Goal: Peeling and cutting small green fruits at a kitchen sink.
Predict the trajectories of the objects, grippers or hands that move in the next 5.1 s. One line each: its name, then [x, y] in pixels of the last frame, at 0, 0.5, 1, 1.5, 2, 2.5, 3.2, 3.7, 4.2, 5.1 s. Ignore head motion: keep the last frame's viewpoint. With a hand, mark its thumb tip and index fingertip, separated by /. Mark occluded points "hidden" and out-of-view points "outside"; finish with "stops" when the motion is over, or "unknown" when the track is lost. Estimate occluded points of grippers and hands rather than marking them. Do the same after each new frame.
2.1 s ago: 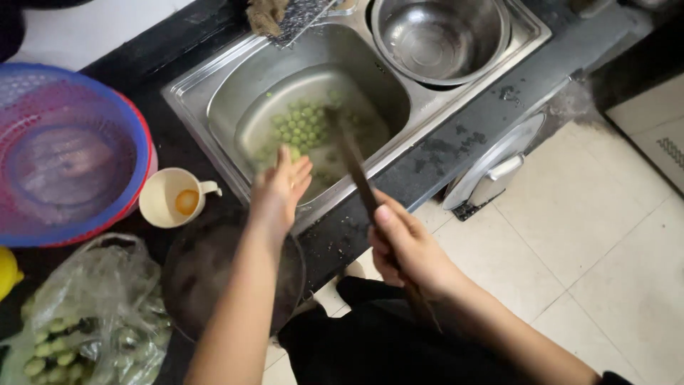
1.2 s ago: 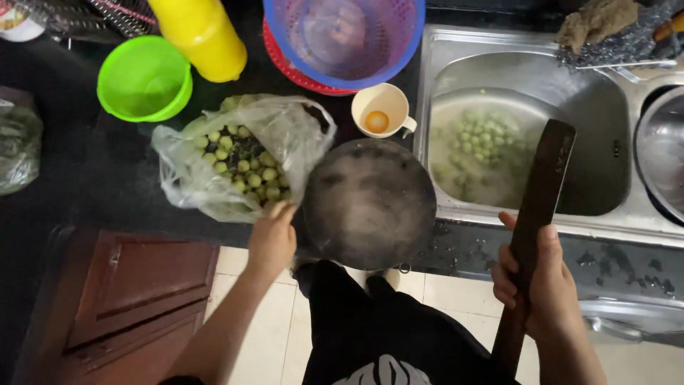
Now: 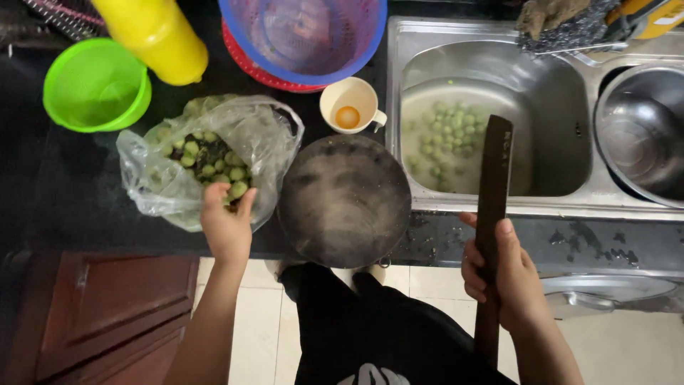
large dark kitchen knife: [491, 227] [482, 217] [496, 218] [495, 222] [485, 226] [470, 224] [473, 224] [470, 224] [456, 211] [467, 208]
small green fruit: [237, 190] [416, 170] [433, 171] [453, 177] [446, 184] [459, 196] [459, 193] [467, 198] [464, 190] [455, 184]
left hand: [254, 192]/[231, 186] [398, 176]/[425, 162] [425, 181]/[458, 171] [443, 189]/[478, 182] [441, 192]/[446, 177] [455, 207]/[459, 201] [456, 206]/[454, 206] [456, 211]/[468, 195] [452, 208]/[474, 193] [450, 191]/[451, 178]
right hand: [507, 220]/[463, 216] [501, 221]/[460, 209] [511, 226]/[471, 210] [510, 228]/[472, 214] [493, 244]/[497, 188] [474, 256]/[478, 193] [479, 253]/[480, 191] [474, 244]/[475, 193] [465, 225]/[461, 188] [480, 223]/[475, 180]

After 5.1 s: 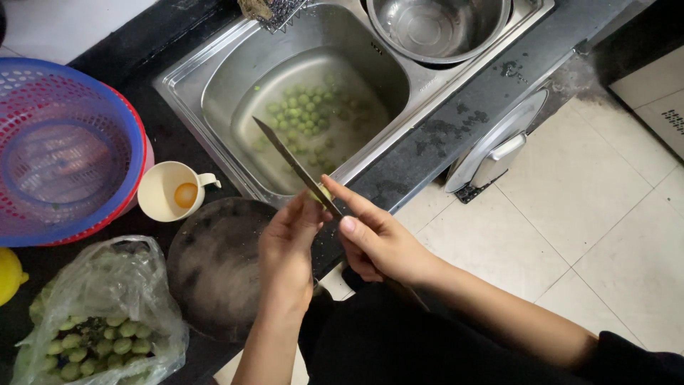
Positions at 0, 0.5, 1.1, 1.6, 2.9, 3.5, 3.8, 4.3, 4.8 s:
large dark kitchen knife: [335, 212] [330, 227] [328, 220] [336, 212] [347, 213] [350, 209] [349, 211] [342, 226] [300, 241]
small green fruit: hidden hidden hidden hidden hidden [195, 347] [195, 345] [197, 286] [286, 224]
left hand: [314, 206]/[314, 190] [318, 224]/[318, 192] [312, 223]/[310, 192] [314, 202]/[312, 191] [201, 340]/[190, 332] [203, 347]/[186, 346] [206, 348]/[189, 341] [184, 302]/[193, 286] [268, 231]/[295, 220]
right hand: [349, 219]/[328, 181] [336, 247]/[324, 189] [339, 236]/[319, 193] [341, 227]/[331, 187] [339, 204]/[330, 204] [342, 200]/[332, 206] [339, 202]/[331, 208] [342, 219]/[327, 214] [317, 261]/[296, 211]

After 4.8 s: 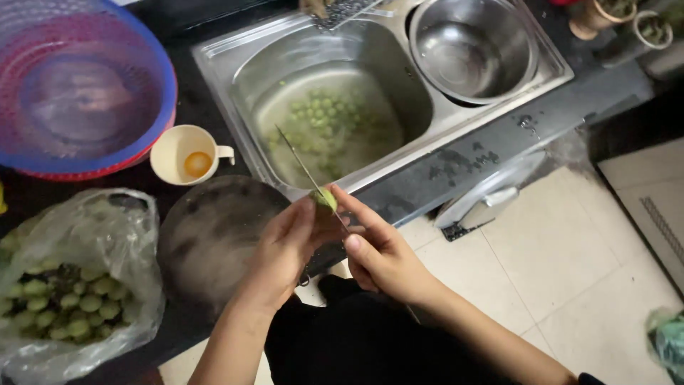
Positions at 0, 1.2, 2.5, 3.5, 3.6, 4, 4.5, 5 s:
large dark kitchen knife: [339, 218] [347, 231] [357, 210] [353, 219] [348, 220] [342, 229] [347, 223] [343, 218]
small green fruit: [325, 200] [332, 203] [337, 184] [336, 197] [338, 196] [345, 206] [338, 197] [341, 197]
left hand: [307, 202]/[333, 199] [328, 218]/[336, 186] [322, 189]/[331, 181] [333, 215]/[333, 186] [333, 214]/[337, 188] [331, 224]/[338, 212] [327, 214]/[330, 186] [333, 211]/[338, 192]
right hand: [353, 239]/[339, 189] [364, 251]/[346, 197] [370, 223]/[356, 180] [365, 235]/[349, 189] [359, 238]/[350, 189] [344, 260]/[354, 188] [355, 244]/[347, 188] [345, 239]/[345, 184]

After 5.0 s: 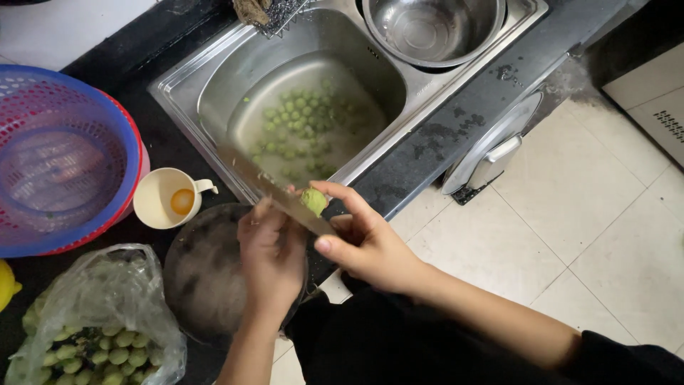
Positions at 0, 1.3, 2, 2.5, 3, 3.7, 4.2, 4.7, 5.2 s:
large dark kitchen knife: [315, 224] [331, 213] [337, 212] [343, 214] [355, 206] [328, 225] [300, 234] stops
small green fruit: hidden hidden hidden [173, 293] [246, 222] [290, 200] [288, 208] [290, 210] [301, 206]
left hand: [308, 217]/[308, 197] [176, 361]/[172, 345] [205, 354]/[184, 350] [195, 303]/[157, 287] [262, 239]/[237, 206] [272, 205]/[290, 196] [269, 207]/[303, 207] [282, 223]/[287, 196] [285, 224]/[300, 207]
right hand: [320, 245]/[313, 187] [319, 195]/[312, 202] [325, 198]/[319, 208] [336, 195]/[321, 205] [358, 195]/[335, 199] [333, 237]/[321, 191] [312, 261]/[302, 193] [311, 261]/[299, 197] [305, 264]/[306, 194]

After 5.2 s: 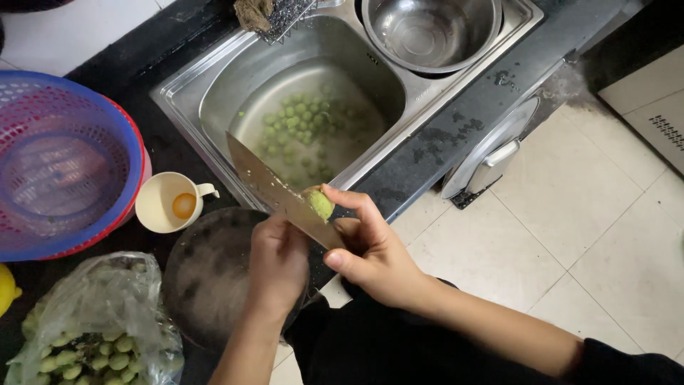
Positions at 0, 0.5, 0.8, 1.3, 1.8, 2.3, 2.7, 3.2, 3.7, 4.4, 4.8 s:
large dark kitchen knife: [317, 229] [322, 222] [307, 237] [334, 213] [321, 231] [313, 248] [318, 243] [320, 236] [338, 215] [359, 203] [349, 211]
small green fruit: [318, 205] [305, 207] [313, 214] [301, 196] [302, 204] [298, 220] [303, 219] [304, 216] [282, 174] hidden hidden
left hand: [304, 223]/[318, 207] [317, 217]/[301, 192] [305, 225]/[315, 214] [293, 206]/[297, 195] [302, 214]/[309, 198] [296, 231]/[303, 208] [300, 236]/[298, 206] [303, 235]/[302, 205] [292, 184]/[278, 168] [113, 368]/[107, 369] [174, 362]/[156, 349]
right hand: [328, 260]/[326, 192] [339, 241]/[317, 199] [320, 268]/[314, 201] [346, 222]/[321, 189] [329, 246]/[316, 192] [329, 275]/[309, 207] [331, 266]/[312, 206] [330, 253]/[315, 207] [344, 226]/[331, 197] [356, 187]/[339, 193] [344, 197]/[329, 200]

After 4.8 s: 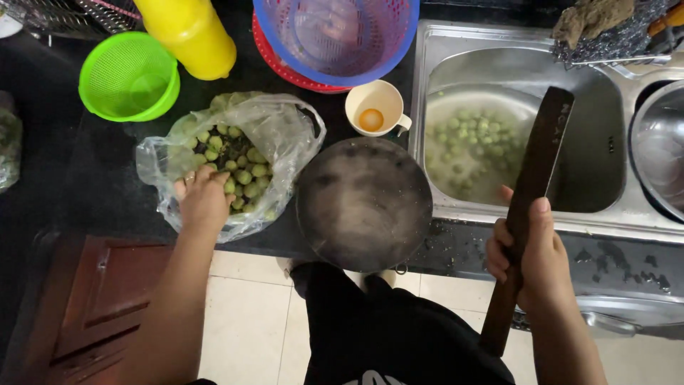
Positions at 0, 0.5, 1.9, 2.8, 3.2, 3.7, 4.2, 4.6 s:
large dark kitchen knife: [525, 212] [522, 213] [450, 213] [458, 211] [456, 207] [466, 209] [461, 211] [460, 208]
small green fruit: hidden [303, 153] [433, 189] [444, 192] [449, 188] [442, 176] [445, 187] [441, 192]
left hand: [231, 198]/[226, 177] [291, 167]/[301, 142] [434, 191]/[439, 179] [431, 206]/[444, 192] [434, 203]/[465, 175] [435, 189]/[440, 164] [434, 200]/[442, 173] [433, 205]/[438, 178]
right hand: [544, 199]/[503, 188] [542, 204]/[500, 192] [461, 247]/[458, 182] [467, 249]/[469, 190] [464, 235]/[462, 186] [476, 225]/[475, 177] [468, 232]/[464, 182] [466, 234]/[466, 186]

